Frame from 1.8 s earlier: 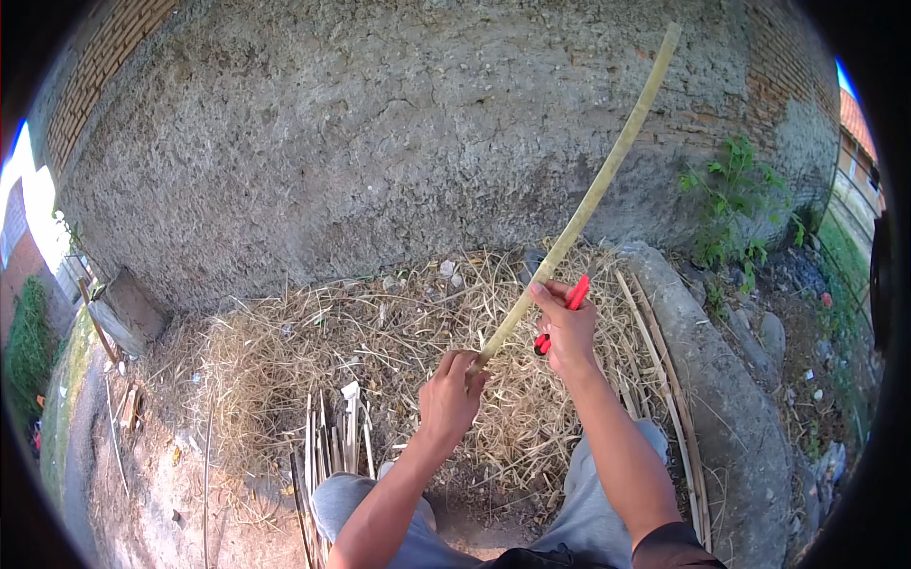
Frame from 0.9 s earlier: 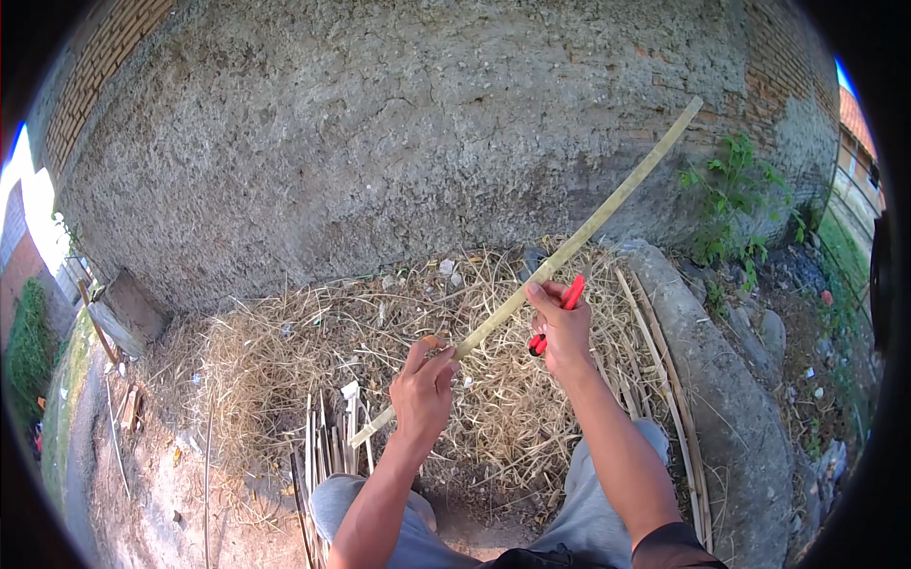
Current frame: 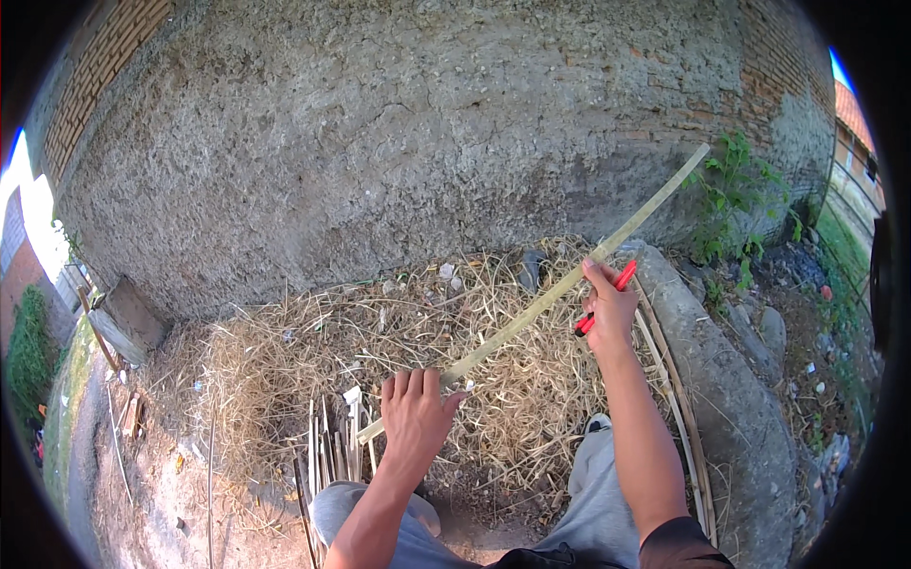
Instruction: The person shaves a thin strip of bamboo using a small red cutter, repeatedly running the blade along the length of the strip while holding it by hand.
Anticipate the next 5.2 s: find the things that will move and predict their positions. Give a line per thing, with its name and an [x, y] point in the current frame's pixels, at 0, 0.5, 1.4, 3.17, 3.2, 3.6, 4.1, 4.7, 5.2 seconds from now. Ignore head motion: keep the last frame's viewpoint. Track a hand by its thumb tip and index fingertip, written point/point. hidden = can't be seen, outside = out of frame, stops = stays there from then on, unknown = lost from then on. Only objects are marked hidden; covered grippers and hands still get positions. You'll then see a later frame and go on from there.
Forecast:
thin bamboo strip: [545, 302] [552, 299] [492, 295] [470, 294] [470, 294] [468, 289] [482, 295] [519, 328] [519, 335]
small red cutter: [608, 296] [608, 296] [522, 379] [518, 370] [518, 370] [506, 377] [517, 374] [559, 324] [564, 320]
left hand: [461, 396]/[435, 382] [468, 388]/[449, 395] [491, 402]/[485, 412] [462, 406]/[469, 422] [454, 402]/[470, 419] [456, 399]/[476, 418] [472, 404]/[483, 426] [488, 446]/[491, 465] [486, 451]/[488, 469]
right hand: [589, 263]/[589, 265] [590, 263]/[588, 267] [507, 384]/[515, 386] [508, 375]/[514, 372] [505, 377]/[510, 374] [495, 383]/[501, 383] [509, 375]/[514, 378] [552, 327]/[554, 334] [556, 321]/[558, 323]

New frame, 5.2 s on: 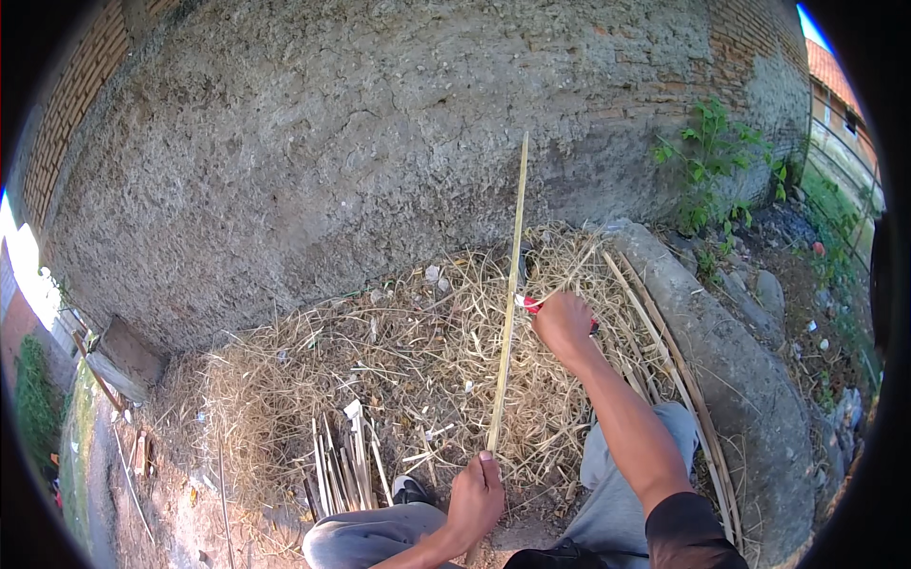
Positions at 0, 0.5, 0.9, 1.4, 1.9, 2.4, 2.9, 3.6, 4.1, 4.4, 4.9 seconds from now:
thin bamboo strip: [508, 334] [499, 316] [511, 309] [528, 328] [520, 366] [544, 403] [526, 420] [430, 359] [535, 273] [535, 270] [482, 286]
small red cutter: [554, 313] [537, 335] [548, 320] [571, 303] [561, 329] [605, 304] [611, 304] [555, 325] [559, 313] [560, 307] [526, 353]
left hand: [488, 456]/[492, 474] [466, 439]/[476, 460] [476, 437]/[485, 460] [497, 456]/[499, 477] [497, 453]/[502, 478] [492, 517]/[486, 521] outside [413, 517]/[439, 532] [491, 413]/[512, 430] [484, 418]/[495, 432] [471, 409]/[484, 421]
right hand: [545, 314]/[549, 316] [528, 339]/[534, 339] [542, 326]/[546, 328] [559, 305]/[566, 309] [552, 326]/[556, 327] [602, 301]/[604, 303] [604, 299]/[605, 300] [522, 298]/[520, 323] [525, 302]/[524, 306] [529, 297]/[526, 298] [519, 354]/[521, 347]

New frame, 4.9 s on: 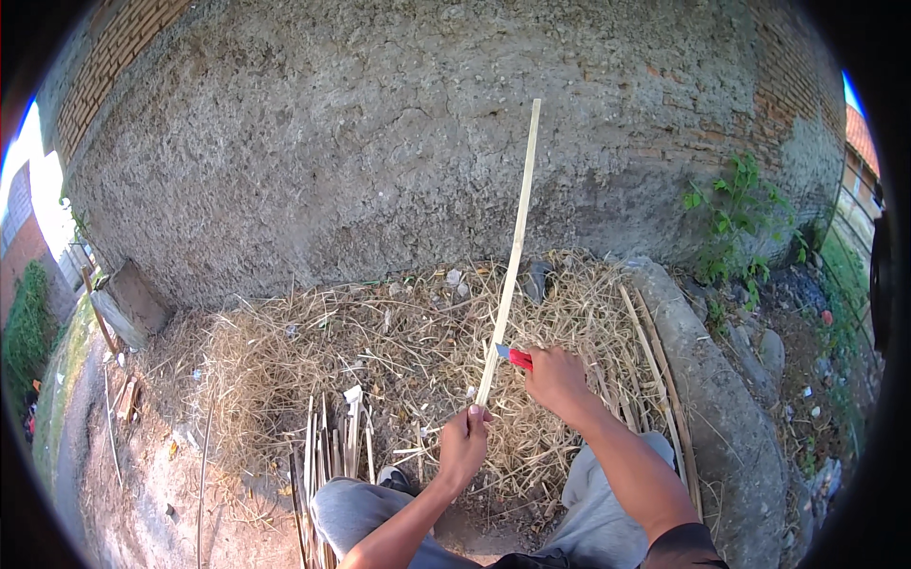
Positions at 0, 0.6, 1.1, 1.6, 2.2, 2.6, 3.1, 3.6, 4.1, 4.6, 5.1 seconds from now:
thin bamboo strip: [507, 296] [503, 288] [501, 296] [499, 312] [519, 341] [550, 366] [481, 334] [523, 315] [538, 311] [543, 306] [546, 289]
small red cutter: [537, 366] [532, 366] [534, 366] [537, 362] [556, 341] [624, 307] [607, 334] [593, 334] [574, 328] [574, 330] [552, 332]
left hand: [478, 409]/[487, 423] [468, 405]/[474, 413] [478, 414]/[478, 422] [484, 421]/[485, 431] [494, 448]/[489, 458] [478, 483]/[471, 490] [454, 452]/[453, 469] [475, 448]/[471, 465] [471, 450]/[476, 466] [466, 447]/[463, 464] [438, 407]/[424, 375]
right hand: [531, 365]/[533, 359] [514, 366]/[515, 356] [526, 363]/[526, 365] [523, 364]/[529, 368] [546, 343]/[551, 344] [615, 303]/[619, 307] [590, 324]/[599, 334] [570, 302]/[562, 318] [540, 311]/[538, 309] [539, 317]/[539, 316] [514, 331]/[513, 327]

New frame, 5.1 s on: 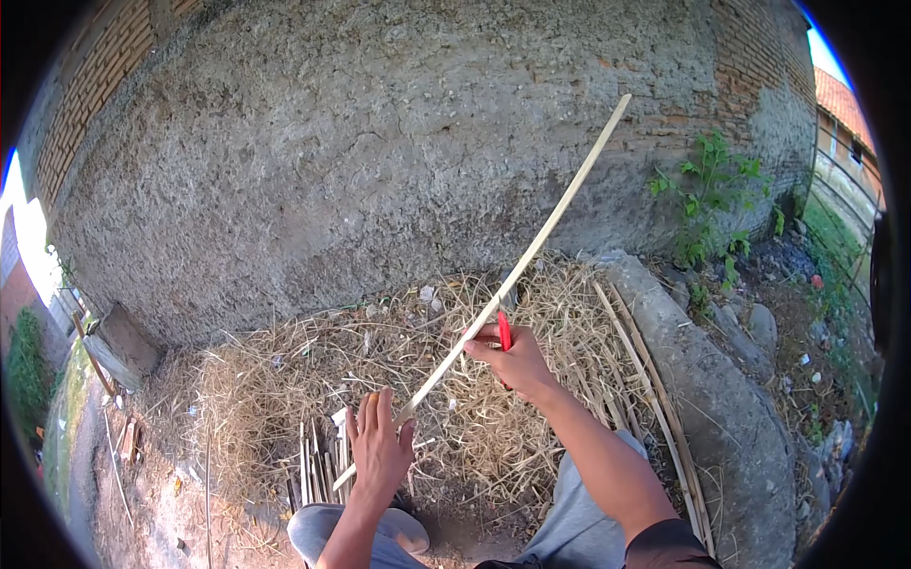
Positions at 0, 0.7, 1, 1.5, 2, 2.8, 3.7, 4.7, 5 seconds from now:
thin bamboo strip: [495, 302] [498, 321] [458, 369] [432, 397] [431, 415] [441, 426] [426, 434] [432, 425] [437, 420]
small red cutter: [505, 343] [511, 354] [494, 365] [495, 380] [476, 407] [493, 389] [525, 345] [461, 430] [465, 431]
left hand: [406, 424]/[387, 394] [391, 477]/[360, 429] [427, 416]/[432, 424] [423, 412]/[432, 428] [424, 422]/[436, 439] [422, 460]/[432, 483] [416, 449]/[433, 469] [420, 440]/[438, 455] [424, 439]/[437, 454]
right hand: [466, 346]/[468, 341] [483, 327]/[476, 338] [460, 344]/[454, 356] [477, 379]/[488, 383] [464, 411]/[476, 412] [488, 390]/[492, 394] [510, 345]/[529, 334] [447, 438]/[459, 431] [451, 438]/[464, 433]

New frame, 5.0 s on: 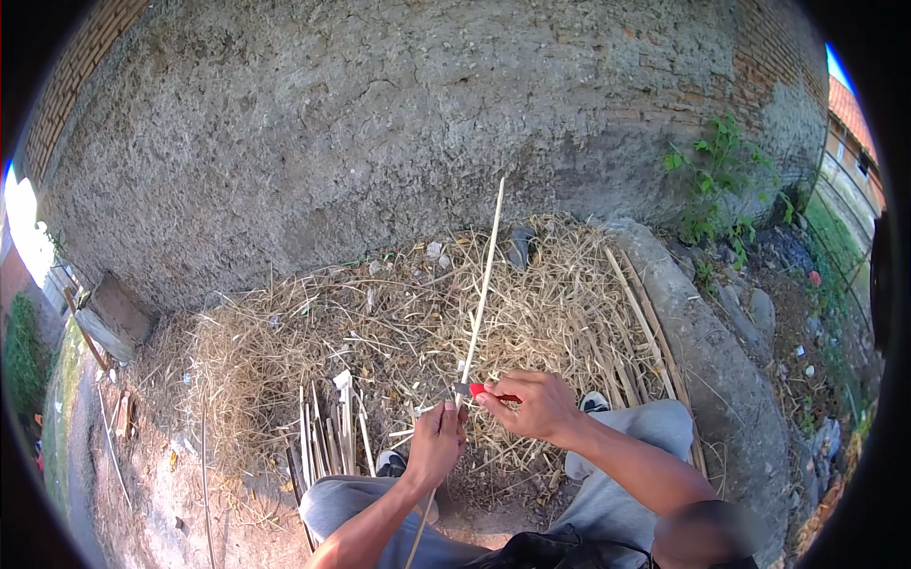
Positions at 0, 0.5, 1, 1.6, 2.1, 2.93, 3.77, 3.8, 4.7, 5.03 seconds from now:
thin bamboo strip: [464, 381] [470, 388] [465, 385] [468, 407] [454, 460] [407, 465] [451, 384] [451, 384] [479, 390] [475, 390]
small red cutter: [498, 394] [506, 374] [505, 371] [530, 335] [542, 323] [526, 322] [507, 362] [507, 363] [510, 388] [507, 391]
left hand: [450, 403]/[463, 420] [456, 416]/[467, 432] [450, 414]/[463, 433] [445, 454]/[451, 469] [411, 525]/[416, 548] [390, 524]/[400, 534] [430, 422]/[448, 435] [430, 422]/[448, 437] [471, 414]/[478, 424] [463, 409]/[473, 424]
right hand: [483, 402]/[496, 395] [494, 379]/[503, 375] [486, 376]/[498, 374] [516, 334]/[524, 338] [533, 320]/[542, 328] [522, 322]/[528, 331] [490, 366]/[497, 367] [489, 368]/[497, 368] [495, 395]/[508, 389] [493, 397]/[506, 392]

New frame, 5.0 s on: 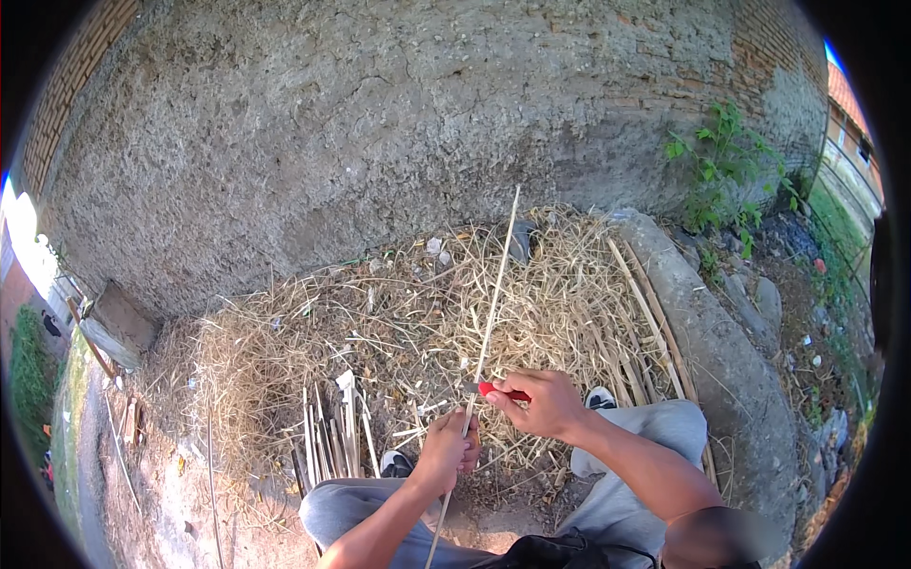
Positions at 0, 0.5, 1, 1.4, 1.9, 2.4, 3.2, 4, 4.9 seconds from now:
thin bamboo strip: [474, 391] [472, 383] [470, 379] [489, 398] [451, 415] [419, 460] [402, 478] [459, 377] [466, 370]
small red cutter: [507, 393] [502, 401] [499, 397] [530, 351] [520, 338] [536, 316] [587, 341] [519, 329] [510, 340]
left hand: [462, 411]/[473, 426] [457, 406]/[471, 424] [458, 406]/[471, 424] [470, 431]/[486, 450] [424, 457]/[435, 476] [398, 548]/[391, 543] [359, 554]/outside [449, 391]/[461, 412] [468, 403]/[475, 409]
right hand: [491, 399]/[506, 394] [487, 409]/[500, 401] [486, 404]/[495, 398] [515, 356]/[526, 354] [504, 339]/[512, 341] [524, 315]/[532, 322] [554, 331]/[556, 336] [502, 331]/[505, 330] [495, 339]/[497, 341]

